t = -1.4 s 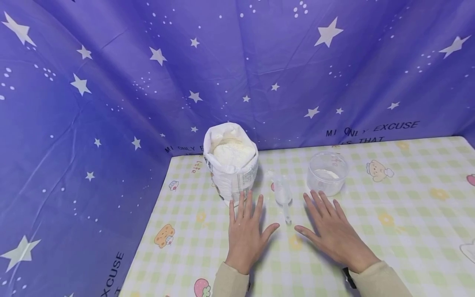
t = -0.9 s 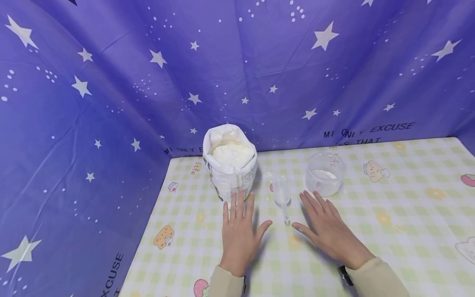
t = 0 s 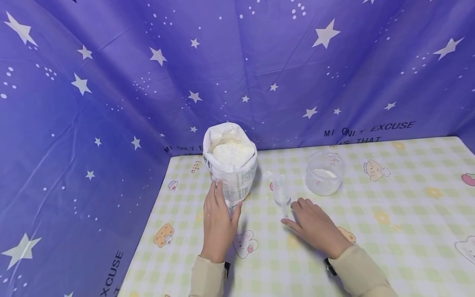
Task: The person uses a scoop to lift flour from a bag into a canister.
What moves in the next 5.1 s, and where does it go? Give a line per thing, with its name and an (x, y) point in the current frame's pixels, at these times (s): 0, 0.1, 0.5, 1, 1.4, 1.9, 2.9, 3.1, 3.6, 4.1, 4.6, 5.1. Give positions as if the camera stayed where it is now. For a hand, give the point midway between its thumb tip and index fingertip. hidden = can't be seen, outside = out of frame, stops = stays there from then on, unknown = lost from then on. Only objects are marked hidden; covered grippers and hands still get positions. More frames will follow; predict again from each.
translucent plastic scoop: (282, 196) (282, 196) (282, 196) (282, 197) (282, 195) (280, 198) (283, 197) (285, 196) (286, 194) (281, 188) (277, 180) (277, 165)
left hand: (236, 193) (234, 191) (229, 187) (230, 181) stops
right hand: (295, 218) (294, 218) (293, 220) (295, 218) (296, 213) (303, 210) (300, 203) (303, 202) (306, 194) (304, 184) (303, 171) (308, 155)

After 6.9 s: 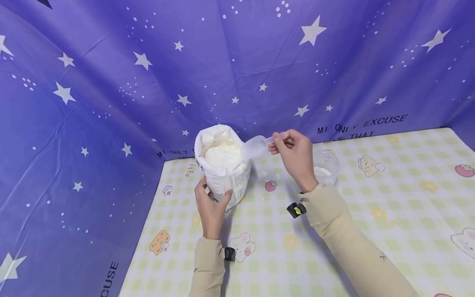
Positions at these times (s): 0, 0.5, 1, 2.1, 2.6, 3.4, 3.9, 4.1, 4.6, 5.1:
translucent plastic scoop: (258, 146) (253, 147) (247, 149) (234, 154) (230, 156) (229, 156) (228, 155) (229, 154) (230, 153) (233, 152)
right hand: (281, 138) (276, 139) (269, 142) (250, 148) (246, 150) (251, 149) (253, 148) (255, 148) (257, 146) (261, 145)

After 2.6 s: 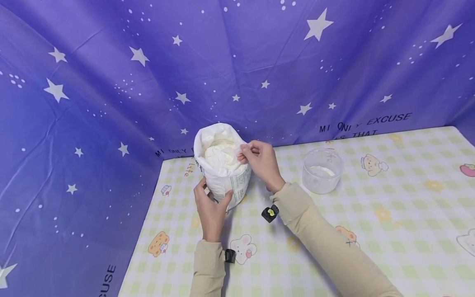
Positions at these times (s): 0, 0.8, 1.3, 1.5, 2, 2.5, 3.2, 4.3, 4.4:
translucent plastic scoop: (231, 156) (229, 156) (229, 155) (229, 154) (231, 153) (234, 152) (246, 150) (269, 148) (273, 148)
right hand: (247, 149) (252, 149) (255, 148) (256, 147) (259, 146) (263, 144) (277, 144) (305, 145) (308, 145)

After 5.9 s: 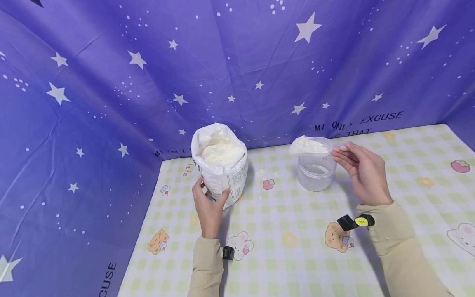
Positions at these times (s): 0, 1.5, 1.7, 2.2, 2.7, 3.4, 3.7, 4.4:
translucent plastic scoop: (314, 148) (332, 156) (332, 156) (330, 156) (330, 155) (332, 151) (329, 149) (307, 140)
right hand: (352, 145) (370, 145) (369, 144) (363, 143) (360, 143) (360, 141) (359, 139) (335, 129)

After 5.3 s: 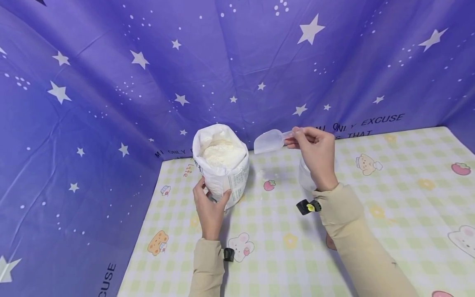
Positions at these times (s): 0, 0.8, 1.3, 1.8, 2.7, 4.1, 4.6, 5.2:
translucent plastic scoop: (272, 140) (255, 142) (250, 145) (247, 147) (239, 151) (230, 154) stops
right hand: (298, 130) (279, 134) (269, 136) (265, 139) (258, 143) (246, 146) (244, 148) (248, 146)

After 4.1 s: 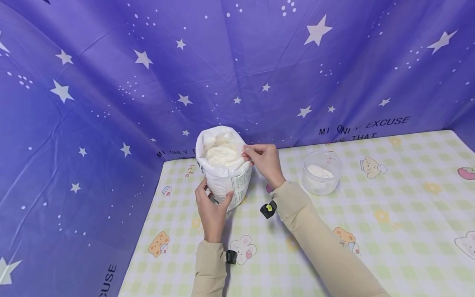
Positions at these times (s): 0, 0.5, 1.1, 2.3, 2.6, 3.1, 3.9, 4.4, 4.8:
translucent plastic scoop: (234, 155) (231, 155) (231, 154) (234, 152) (235, 152) (238, 152) (247, 150) (255, 150) (262, 150)
right hand: (250, 147) (248, 149) (252, 148) (260, 148) (263, 148) (267, 148) (279, 146) (288, 147) (295, 149)

